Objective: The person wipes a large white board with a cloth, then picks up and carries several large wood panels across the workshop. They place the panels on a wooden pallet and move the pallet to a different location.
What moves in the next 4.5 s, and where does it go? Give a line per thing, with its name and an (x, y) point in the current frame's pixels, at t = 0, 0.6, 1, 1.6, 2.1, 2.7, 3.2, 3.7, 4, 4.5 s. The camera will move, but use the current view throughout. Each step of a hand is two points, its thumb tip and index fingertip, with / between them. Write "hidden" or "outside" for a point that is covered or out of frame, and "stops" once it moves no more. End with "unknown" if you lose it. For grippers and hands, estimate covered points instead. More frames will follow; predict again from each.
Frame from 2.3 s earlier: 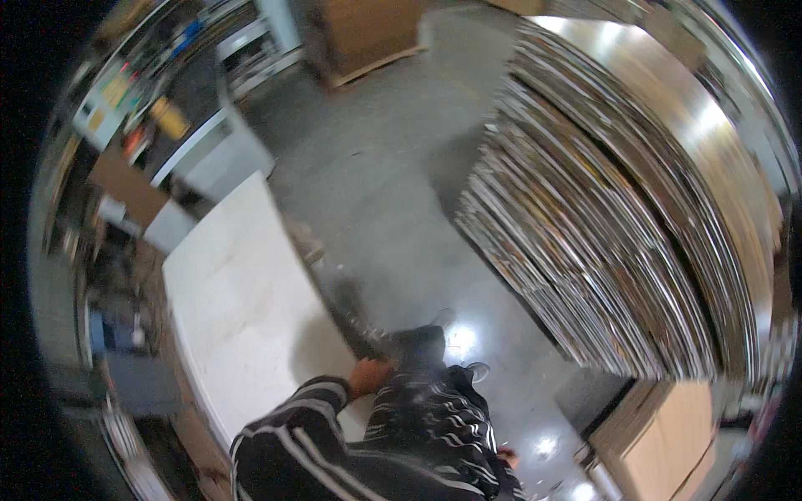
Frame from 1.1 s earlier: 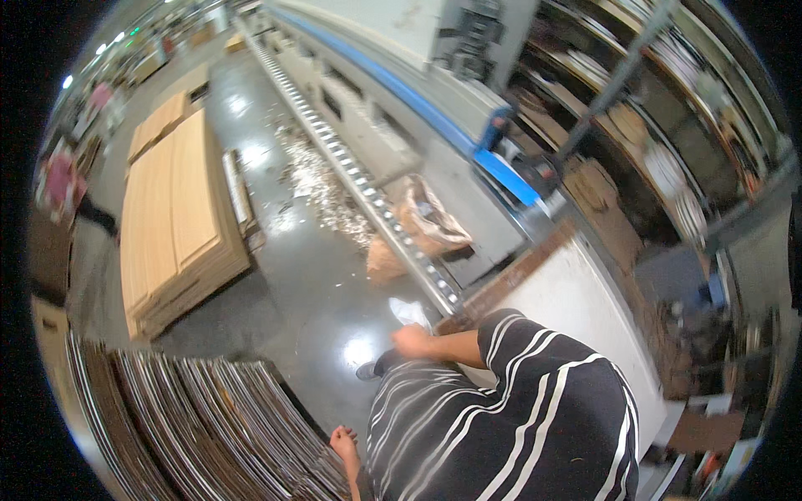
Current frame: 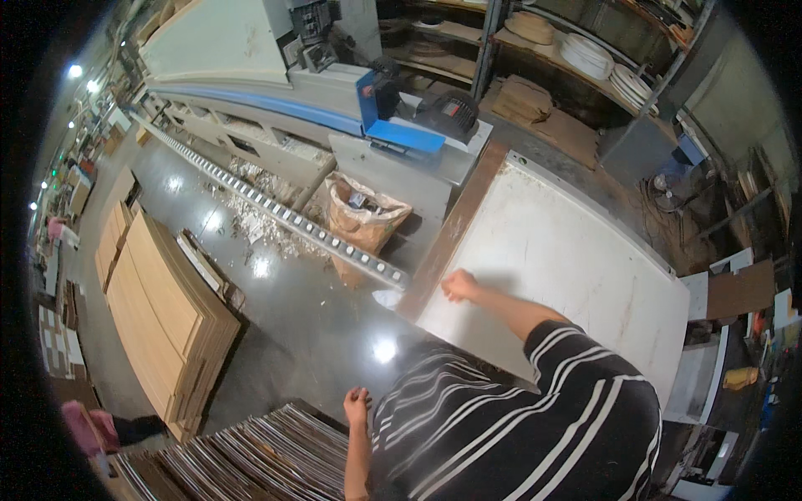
left hand: (365, 391)/(361, 389) (406, 311)/(401, 315) (407, 308)/(403, 313) (412, 304)/(405, 308) (408, 301)/(401, 306) (395, 332)/(391, 330) (330, 367)/(325, 367) (344, 420)/(344, 421) (383, 432)/(384, 431) outside
right hand: (442, 285)/(446, 292) (501, 369)/(490, 372) (505, 367)/(499, 368) (502, 353)/(494, 358) (497, 351)/(488, 355) (487, 372)/(476, 375) (415, 329)/(422, 336) (383, 334)/(389, 326) (385, 333)/(388, 329) (385, 346)/(389, 331)

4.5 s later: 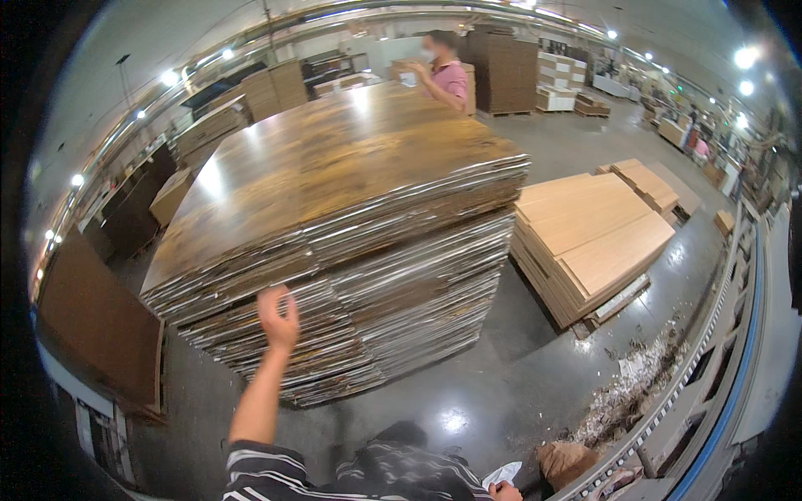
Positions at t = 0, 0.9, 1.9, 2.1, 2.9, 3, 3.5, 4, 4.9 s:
left hand: (292, 302)/(287, 296) (226, 237)/(219, 232) (300, 230)/(297, 214) (298, 229)/(296, 217) (298, 226)/(296, 223) stops

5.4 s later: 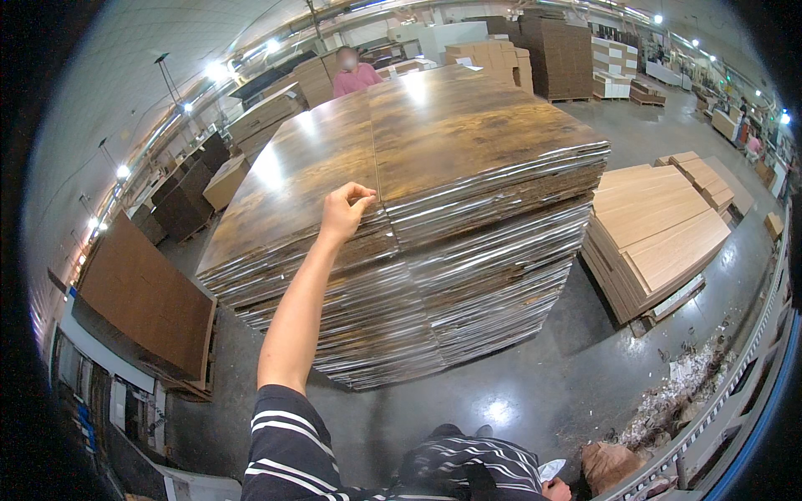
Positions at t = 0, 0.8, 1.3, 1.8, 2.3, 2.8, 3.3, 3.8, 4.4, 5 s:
left hand: (371, 198)/(368, 198) (366, 190)/(363, 190) (297, 199)/(294, 202) (295, 204)/(292, 208) (293, 200)/(290, 205) (317, 235)/(316, 232) (442, 467)/(440, 467) outside outside outside

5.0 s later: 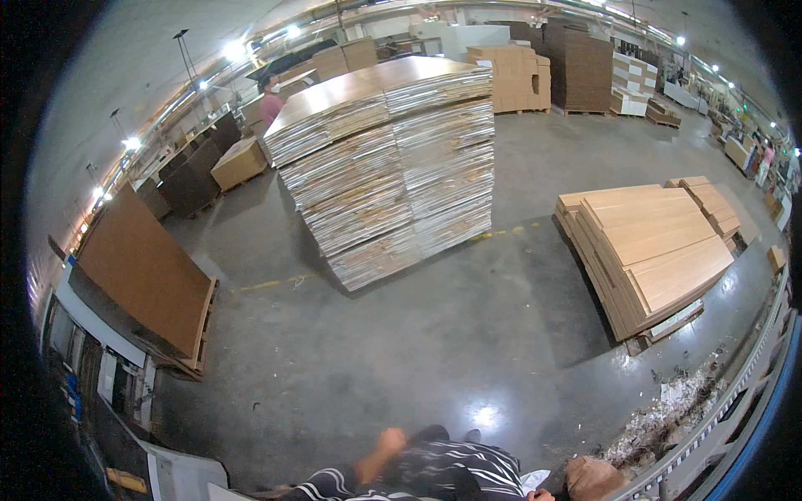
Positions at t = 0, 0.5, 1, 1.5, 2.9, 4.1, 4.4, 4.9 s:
left hand: (402, 440)/(402, 438) (413, 477)/(412, 475) outside outside (485, 455)/(481, 458) (574, 294)/(567, 293) (589, 240)/(586, 236) (597, 216)/(595, 218)
right hand: (532, 491)/(536, 493) outside outside outside (591, 418)/(591, 420) (647, 293)/(646, 297) (638, 304)/(637, 310) (640, 265)/(639, 268)

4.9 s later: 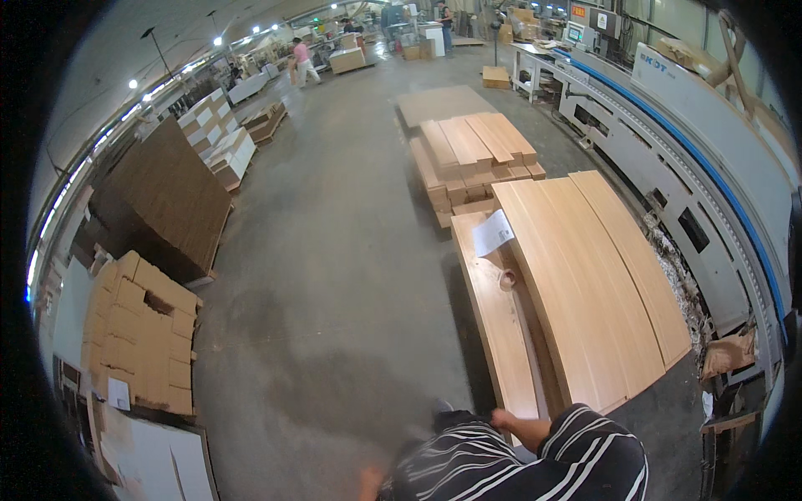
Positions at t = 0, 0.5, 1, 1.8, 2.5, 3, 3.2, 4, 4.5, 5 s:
large brown particleboard sheet: (444, 105) (444, 105) (444, 105) (444, 105) (444, 105) (444, 105) (444, 105) (444, 105) (428, 106) (417, 80)
left hand: (379, 471)/(378, 469) (346, 406)/(347, 408) (312, 275)/(314, 279) (303, 233)/(303, 237) (316, 167)/(318, 169) (329, 145)/(330, 147) (335, 125)/(336, 126) (356, 101)/(356, 103) (349, 103)/(351, 105) (370, 92)/(376, 89)
right hand: (491, 424)/(495, 426) (421, 319)/(427, 322) (427, 338)/(430, 342) (371, 194)/(375, 198) (377, 143)/(379, 147) (384, 131)/(386, 134) (385, 131)/(389, 134) (404, 143)/(407, 150) (402, 141)/(402, 147) (393, 104)/(394, 107)

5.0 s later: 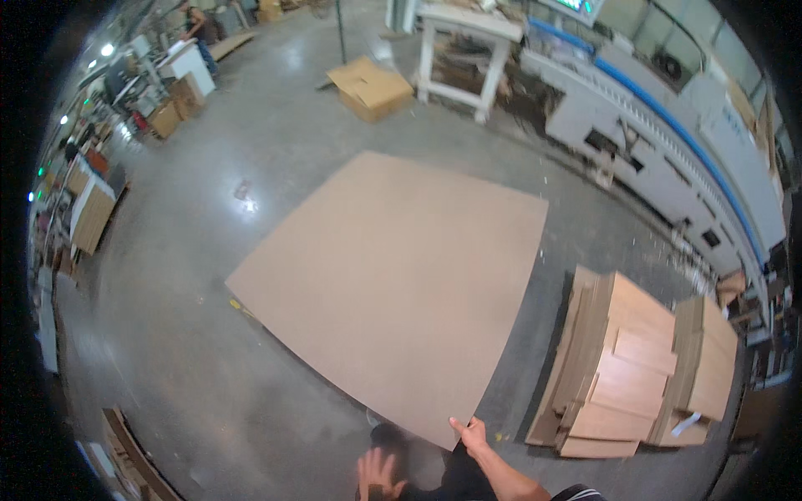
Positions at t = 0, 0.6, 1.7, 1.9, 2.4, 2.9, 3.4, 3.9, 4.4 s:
large brown particleboard sheet: (401, 282) (343, 255) (252, 165) (239, 170) (212, 169) (227, 150) (219, 153) (232, 150) (255, 119)
left hand: (404, 481)/(389, 456) (313, 396)/(319, 379) (152, 304)/(150, 299) (141, 298)/(142, 299) (128, 283)/(128, 284) (119, 249)/(123, 220) (125, 250)/(132, 222) (149, 223)/(158, 190) (157, 195)/(168, 166)
right hand: (452, 421)/(455, 418) (350, 393)/(358, 407) (115, 281)/(129, 301) (114, 279)/(126, 297) (108, 258)/(118, 274) (149, 177)/(174, 161) (147, 182)/(169, 161) (195, 147)/(215, 124) (218, 130)/(238, 110)

